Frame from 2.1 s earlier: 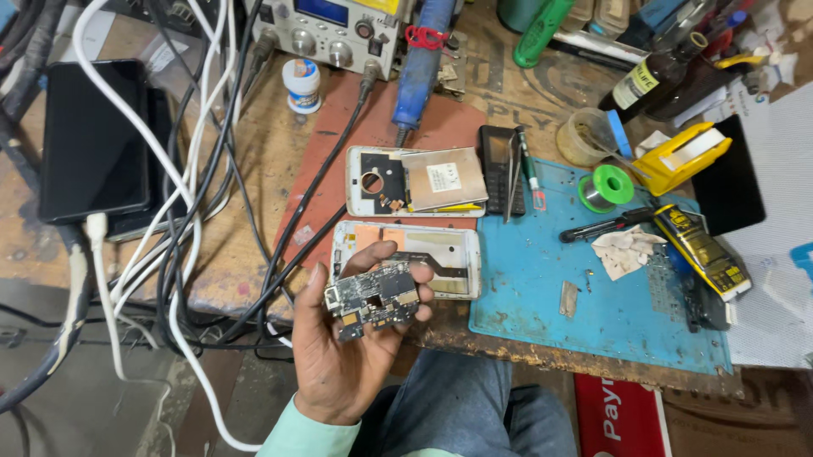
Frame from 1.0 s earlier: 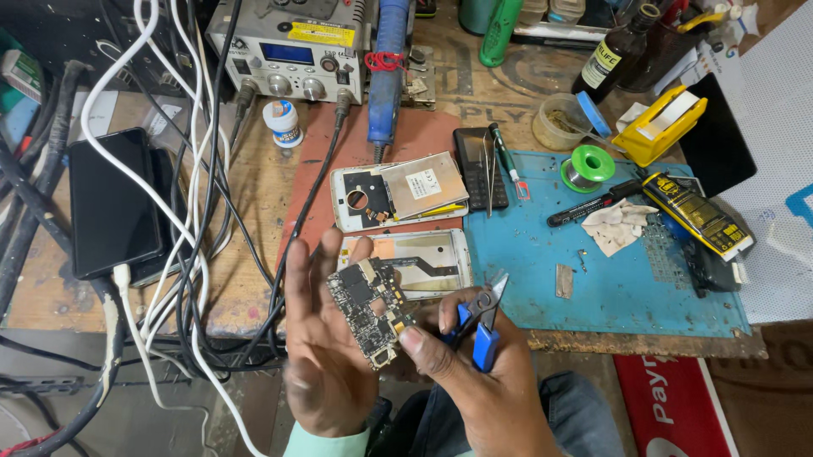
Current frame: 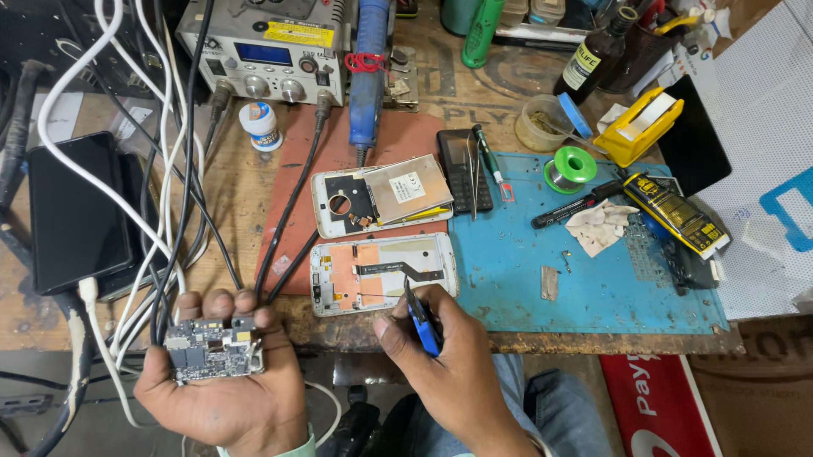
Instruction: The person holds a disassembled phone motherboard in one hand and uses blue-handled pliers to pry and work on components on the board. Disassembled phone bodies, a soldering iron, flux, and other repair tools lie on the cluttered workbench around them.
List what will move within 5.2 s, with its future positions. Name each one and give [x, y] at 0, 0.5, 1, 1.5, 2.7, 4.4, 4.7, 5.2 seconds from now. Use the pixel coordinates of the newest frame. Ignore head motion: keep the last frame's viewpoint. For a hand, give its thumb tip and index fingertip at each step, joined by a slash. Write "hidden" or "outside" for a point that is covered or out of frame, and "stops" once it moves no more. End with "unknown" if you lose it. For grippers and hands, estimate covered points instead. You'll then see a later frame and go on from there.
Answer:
black phone motherboard: [213, 349] [257, 327] [275, 323] [280, 321] [299, 324] [316, 327] [177, 339] [198, 326]
blue-handled pliers: [420, 320] [404, 347] [351, 344] [346, 334] [356, 342] hidden [458, 361] [355, 384]
left hand: [144, 352]/[194, 306] [179, 332]/[255, 297] [209, 326]/[290, 289] [238, 322]/[305, 293] [253, 306]/[316, 296] [267, 319]/[341, 300] [94, 356]/[176, 297] [116, 348]/[185, 271]
right hand: [380, 326]/[402, 322] [375, 357]/[396, 313] [337, 354]/[354, 307] [339, 344]/[351, 302] [338, 368]/[355, 307] outside/[442, 430] [447, 379]/[433, 334] [346, 407]/[340, 358]

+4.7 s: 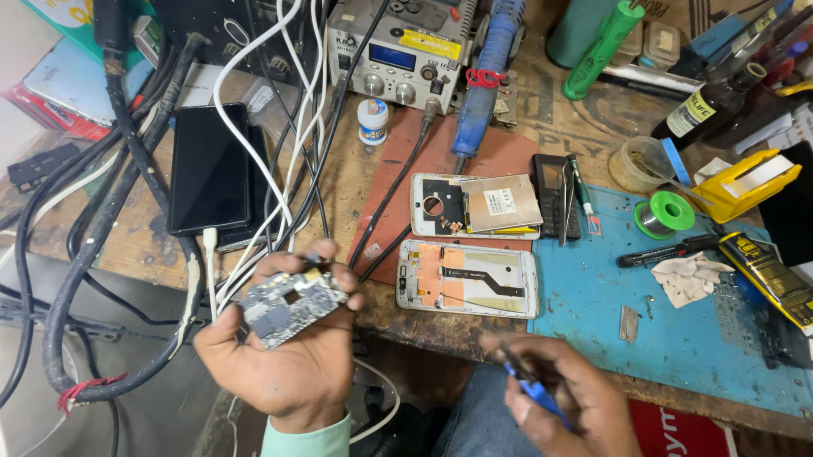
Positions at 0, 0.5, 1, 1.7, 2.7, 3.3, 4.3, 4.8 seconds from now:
black phone motherboard: [292, 303] [305, 296] [274, 305] [324, 297] [370, 312] [377, 322] [386, 312] [381, 309]
blue-handled pliers: [533, 386] [425, 385] [399, 305] [461, 367] [424, 325] [422, 328] [445, 331] [444, 332]
left hand: [223, 303]/[300, 265] [235, 300]/[303, 242] [207, 323]/[266, 256] [262, 293]/[341, 245] [345, 254]/[411, 289] [366, 262]/[410, 292] [359, 264]/[413, 278] [341, 283]/[410, 257]
right hand: [519, 401]/[509, 353] [414, 406]/[415, 356] [402, 319]/[405, 274] [436, 366]/[454, 326] [429, 344]/[409, 300] [430, 345]/[408, 299] [434, 338]/[431, 319] [427, 338]/[438, 304]

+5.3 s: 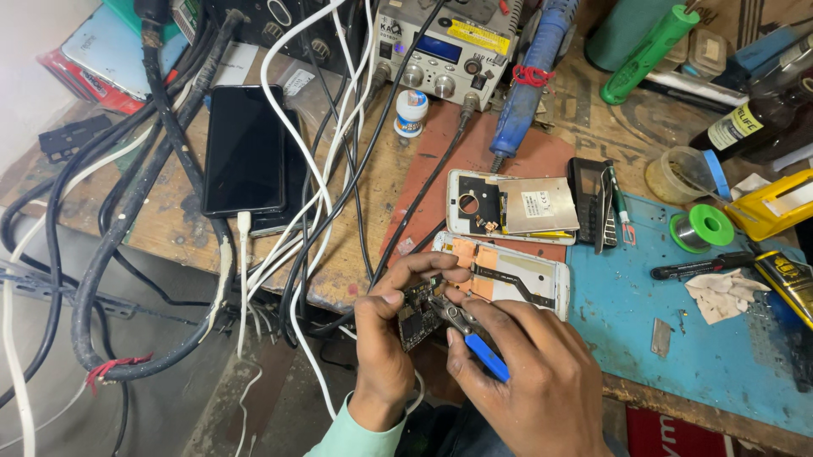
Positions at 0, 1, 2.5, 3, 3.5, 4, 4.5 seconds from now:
blue-handled pliers: [471, 336] [491, 330] [472, 318] [484, 338] [493, 348] [484, 347] [478, 341]
right hand: [455, 341]/[473, 303] [473, 338]/[488, 302] [461, 328]/[453, 314] [476, 321]/[464, 337] [480, 321]/[459, 343] [478, 332]/[463, 346] [451, 339]/[468, 302]

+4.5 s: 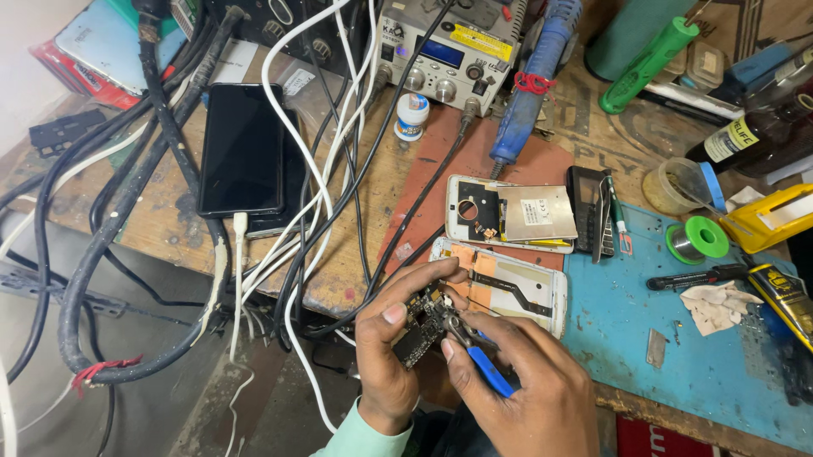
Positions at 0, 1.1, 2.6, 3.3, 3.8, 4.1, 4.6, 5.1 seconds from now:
black phone motherboard: [423, 325] [427, 336] [430, 343] [409, 325] [428, 332] stops
blue-handled pliers: [475, 352] [489, 365] [490, 354] [481, 378] [493, 343] stops
left hand: [393, 308]/[449, 264] [382, 313]/[456, 280] [391, 331]/[460, 285] [373, 309]/[433, 258] [402, 293]/[469, 283] [404, 293]/[468, 283] [406, 298]/[465, 281] [402, 300]/[468, 281]
right hand: [448, 349]/[466, 311] [495, 344]/[468, 367] [499, 350]/[481, 368] [478, 369]/[461, 349] [484, 360]/[478, 309] [479, 356]/[478, 305] [477, 354]/[493, 319] [496, 346]/[485, 332]

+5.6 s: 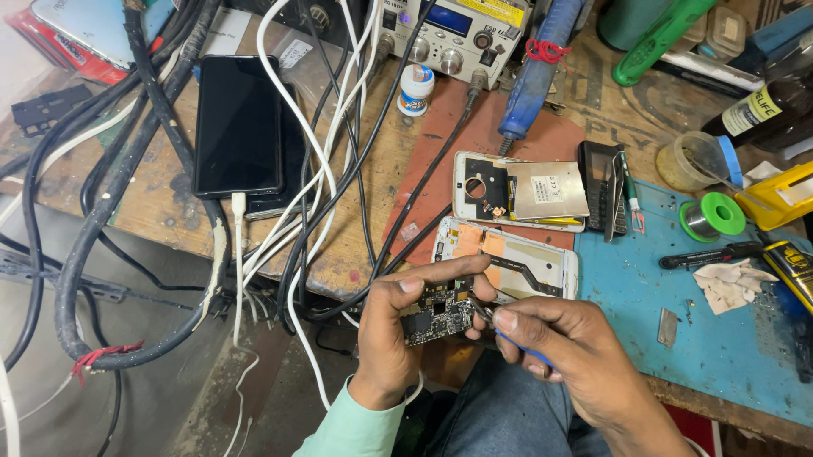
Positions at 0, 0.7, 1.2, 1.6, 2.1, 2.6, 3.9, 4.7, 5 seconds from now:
blue-handled pliers: [516, 339] [509, 349] [513, 339] [512, 344] [522, 340] [526, 333] [496, 332] [498, 324] [501, 324]
left hand: [409, 278]/[479, 259] [391, 280]/[459, 245] [395, 284]/[461, 248] [388, 277]/[462, 247] [426, 299]/[478, 266] [383, 287]/[456, 247] [390, 296]/[454, 247] [391, 296]/[464, 252] [395, 296]/[466, 253]
right hand: [511, 319]/[489, 326] [481, 351]/[505, 313] [482, 333]/[501, 308] [515, 327]/[494, 336] [498, 342]/[516, 309] [500, 336]/[522, 294] [470, 328]/[496, 294] [470, 318]/[493, 286] [475, 318]/[497, 290]

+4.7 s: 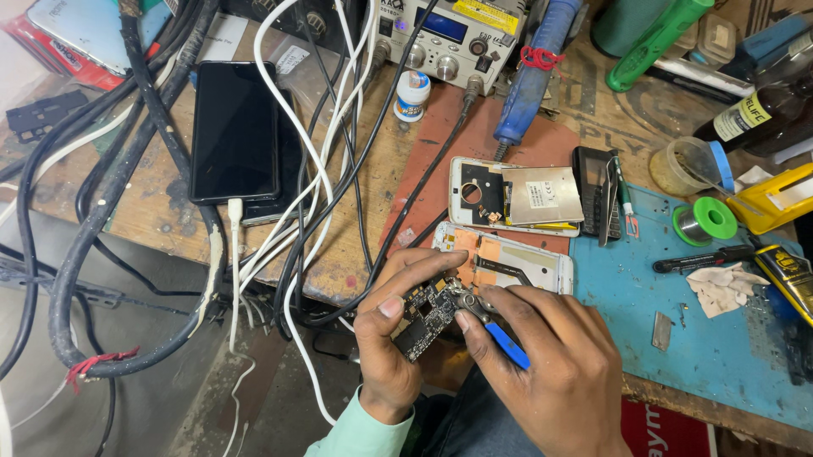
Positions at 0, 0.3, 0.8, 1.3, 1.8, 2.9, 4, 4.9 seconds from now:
black phone motherboard: [426, 316] [429, 316] [434, 319] [434, 323] [432, 321] [423, 311] [415, 314] [448, 338]
blue-handled pliers: [494, 329] [497, 329] [506, 328] [516, 334] [519, 337] [497, 441] [507, 388] [534, 355]
left hand: [388, 302]/[460, 258] [392, 302]/[462, 259] [399, 300]/[467, 264] [398, 298]/[472, 284] [397, 294]/[471, 272] [384, 294]/[443, 255] [359, 287]/[447, 266] [407, 289]/[495, 303]
right hand: [466, 323]/[489, 291] [471, 323]/[493, 295] [479, 325]/[493, 301] [489, 337]/[488, 314] [487, 336]/[503, 310] [471, 439]/[494, 401] [476, 406]/[465, 360] [516, 374]/[526, 329]

